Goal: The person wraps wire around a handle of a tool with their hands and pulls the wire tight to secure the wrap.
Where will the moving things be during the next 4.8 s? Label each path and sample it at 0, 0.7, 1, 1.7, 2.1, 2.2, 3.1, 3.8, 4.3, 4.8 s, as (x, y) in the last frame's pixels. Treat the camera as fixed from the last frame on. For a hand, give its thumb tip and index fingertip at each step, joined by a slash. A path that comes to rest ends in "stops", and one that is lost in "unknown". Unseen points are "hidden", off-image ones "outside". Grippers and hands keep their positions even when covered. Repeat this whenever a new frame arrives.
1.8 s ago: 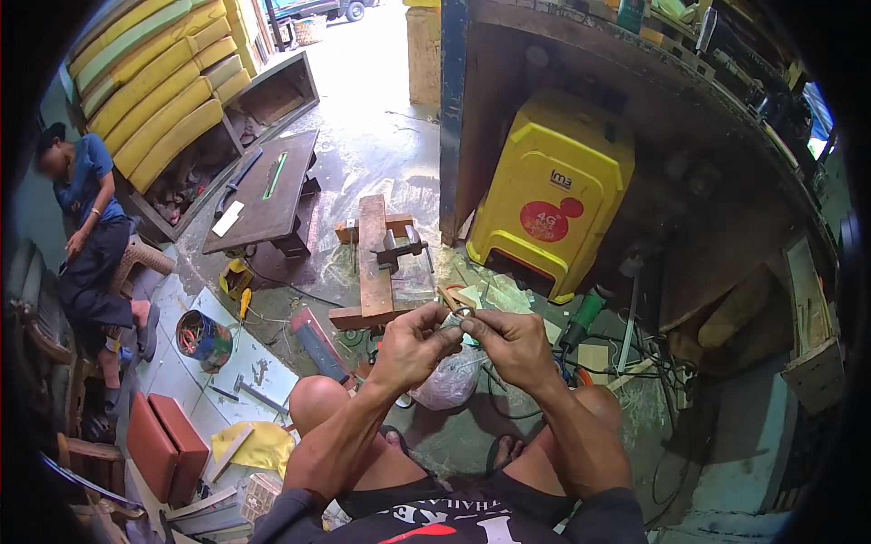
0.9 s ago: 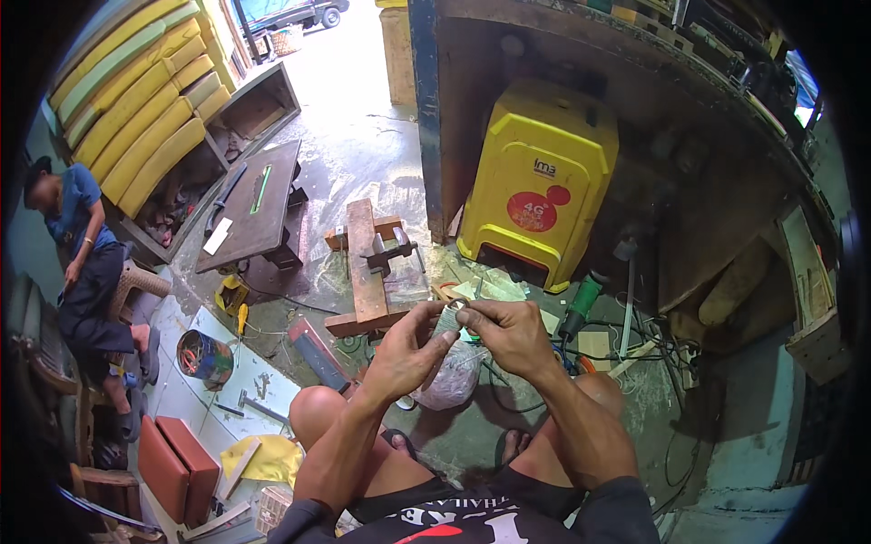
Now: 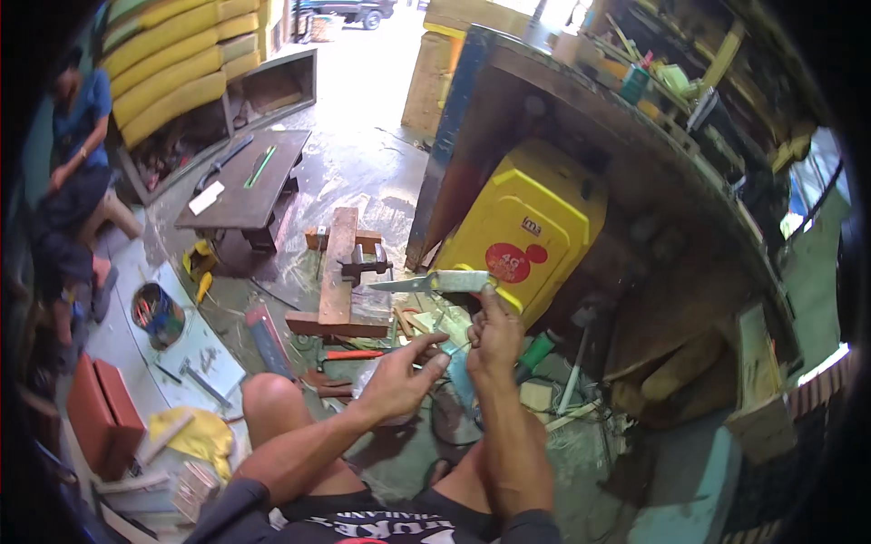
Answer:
knife with metal loop handle: (433, 283) (372, 284) (370, 285) stops
pale wrapping wire: (461, 282) (403, 290) (403, 292) stops
left hand: (441, 355)/(442, 337) (395, 287)/(410, 263) (395, 287)/(411, 265) (393, 289)/(409, 269) stops
right hand: (490, 285)/(479, 292) (434, 302)/(419, 308) (433, 302)/(414, 311) (429, 303)/(414, 316) stops

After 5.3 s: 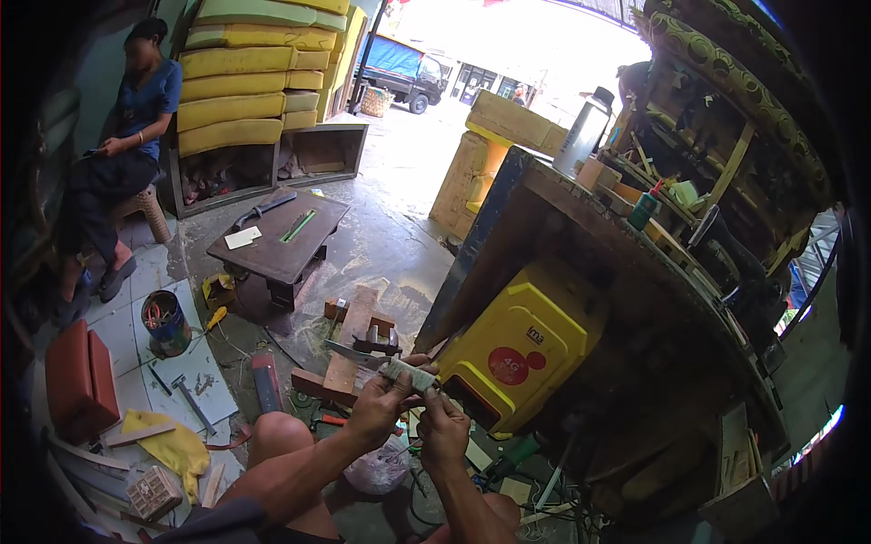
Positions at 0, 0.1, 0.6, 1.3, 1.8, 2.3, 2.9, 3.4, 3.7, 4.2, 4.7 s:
knife with metal loop handle: (381, 364) (381, 364) (381, 365) (380, 365) (380, 365) (380, 364) (332, 324) (366, 340) (368, 347) (324, 329) (371, 363)
pale wrapping wire: (410, 375) (409, 375) (410, 376) (409, 376) (408, 375) (408, 376) (433, 380) (386, 357) (397, 400) (481, 400) (405, 411)
right hand: (431, 391)/(419, 392) (431, 392)/(418, 392) (430, 390)/(421, 395) (429, 390)/(419, 394) (429, 390)/(419, 398) (429, 390)/(419, 396) (499, 389)/(493, 389) (436, 401)/(470, 367) (410, 411)/(409, 406) (604, 419)/(601, 419) (405, 405)/(402, 392)

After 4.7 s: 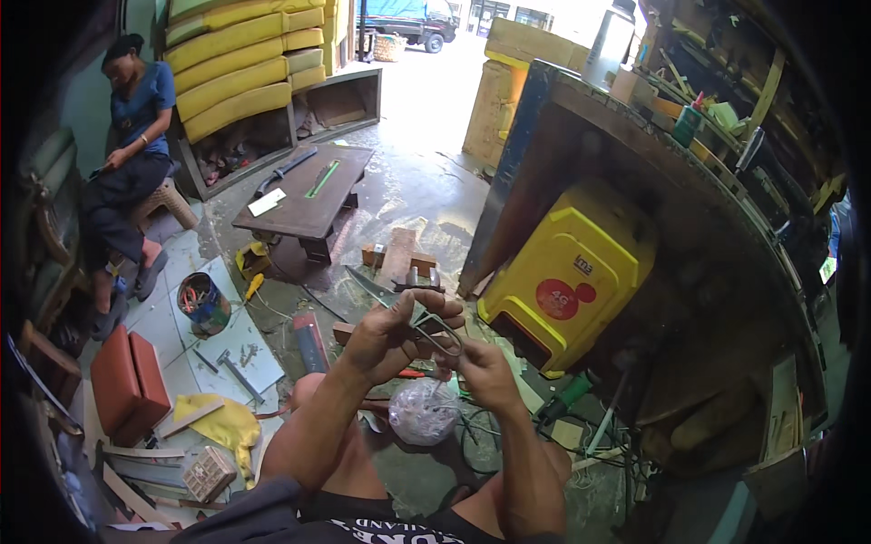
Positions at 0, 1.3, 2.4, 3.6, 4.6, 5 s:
knife with metal loop handle: (406, 311) (352, 301) (435, 356) (443, 361) (449, 361) (461, 367)
pale wrapping wire: (446, 360) (466, 321) (479, 336) (455, 348) (459, 354) (482, 359)
left hand: (398, 289)/(435, 295) (310, 264)/(342, 254) (458, 340)/(459, 333) (445, 324)/(463, 314) (450, 326)/(467, 313) (471, 360)/(487, 346)
right hand: (447, 353)/(444, 339) (565, 340)/(561, 334) (504, 341)/(497, 322) (473, 364)/(473, 340) (469, 368)/(470, 347) (495, 355)/(500, 333)

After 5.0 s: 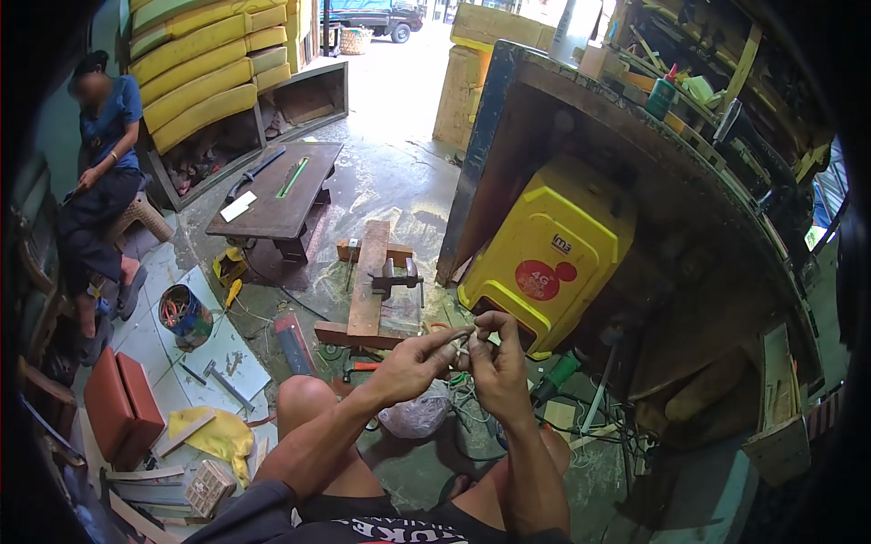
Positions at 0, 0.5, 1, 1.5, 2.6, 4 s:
knife with metal loop handle: (442, 356) (417, 329) (392, 353) (396, 353) (434, 343) (472, 316)
pale wrapping wire: (463, 347) (449, 323) (402, 341) (404, 347) (441, 355) (433, 324)
left hand: (452, 348)/(467, 332) (427, 322)/(438, 312) (399, 303)/(421, 308) (397, 305)/(424, 310) (437, 326)/(457, 323) (425, 313)/(432, 328)
right hand: (475, 341)/(479, 319) (478, 332)/(479, 321) (424, 382)/(409, 361) (424, 387)/(412, 370) (435, 360)/(438, 342) (433, 370)/(431, 339)

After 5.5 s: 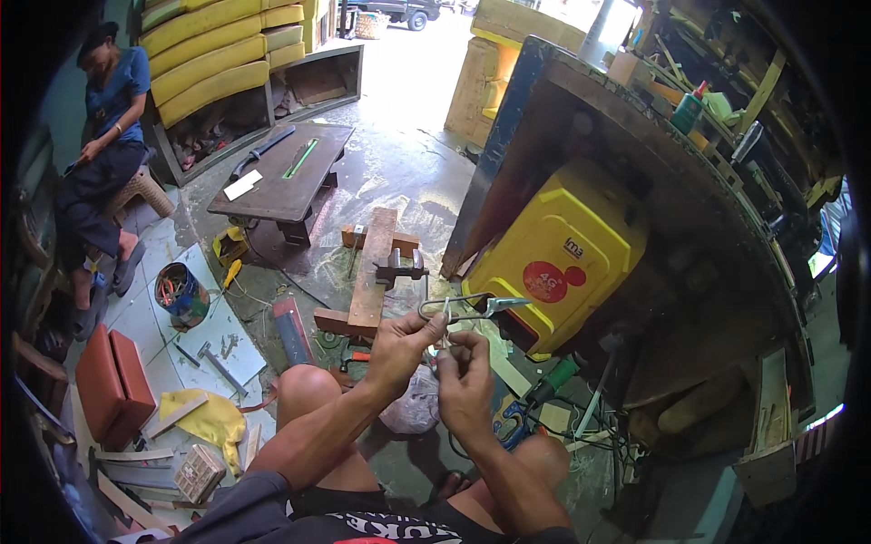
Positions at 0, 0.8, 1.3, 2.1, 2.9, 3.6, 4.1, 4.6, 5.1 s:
knife with metal loop handle: (479, 306) (501, 330) (488, 343) (463, 358) (455, 394) (464, 395) (453, 338) (464, 335) (446, 345)
pale wrapping wire: (444, 332) (463, 337) (464, 349) (465, 364) (476, 365) (484, 344) (439, 342) (409, 345) (429, 340)
left hand: (441, 316)/(448, 331) (455, 324)/(470, 326) (457, 322)/(468, 326) (449, 325)/(457, 340) (453, 353)/(440, 372) (461, 342)/(460, 360) (432, 307)/(447, 323) (414, 296)/(430, 308) (408, 294)/(419, 301)
right hand: (446, 354)/(449, 342) (469, 372)/(470, 357) (471, 376)/(474, 361) (493, 392)/(492, 378) (512, 366)/(513, 359) (526, 346)/(533, 330) (421, 398)/(444, 357) (412, 400)/(410, 376) (458, 381)/(452, 362)

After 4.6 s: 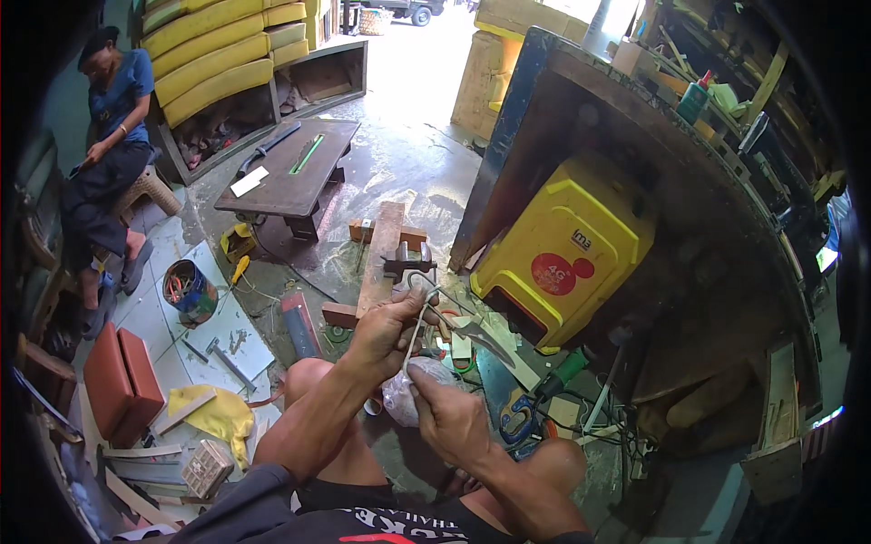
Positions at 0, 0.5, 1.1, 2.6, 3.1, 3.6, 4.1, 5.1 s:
knife with metal loop handle: (470, 326) (452, 337) (439, 341) (415, 354) (379, 315) (377, 276) (373, 269) (381, 254)
pale wrapping wire: (414, 337) (434, 331) (457, 355) (465, 313) (408, 329) (399, 313) (400, 306) (399, 296)
metal vise crank handle: (435, 275) (435, 275) (435, 275) (435, 275) (435, 275) (438, 264) (424, 289) (427, 277)
left hand: (418, 288)/(435, 300) (413, 286)/(424, 293) (432, 301)/(436, 315) (434, 289)/(435, 315) (399, 273)/(391, 290) (406, 260)/(389, 262) (399, 260)/(383, 264) (406, 256)/(391, 260)
right hand: (418, 392)/(416, 368) (464, 373)/(458, 354) (491, 381)/(491, 372) (469, 306)/(484, 301) (441, 313)/(451, 313) (432, 265)/(431, 261) (423, 295)/(417, 308) (431, 275)/(421, 288)

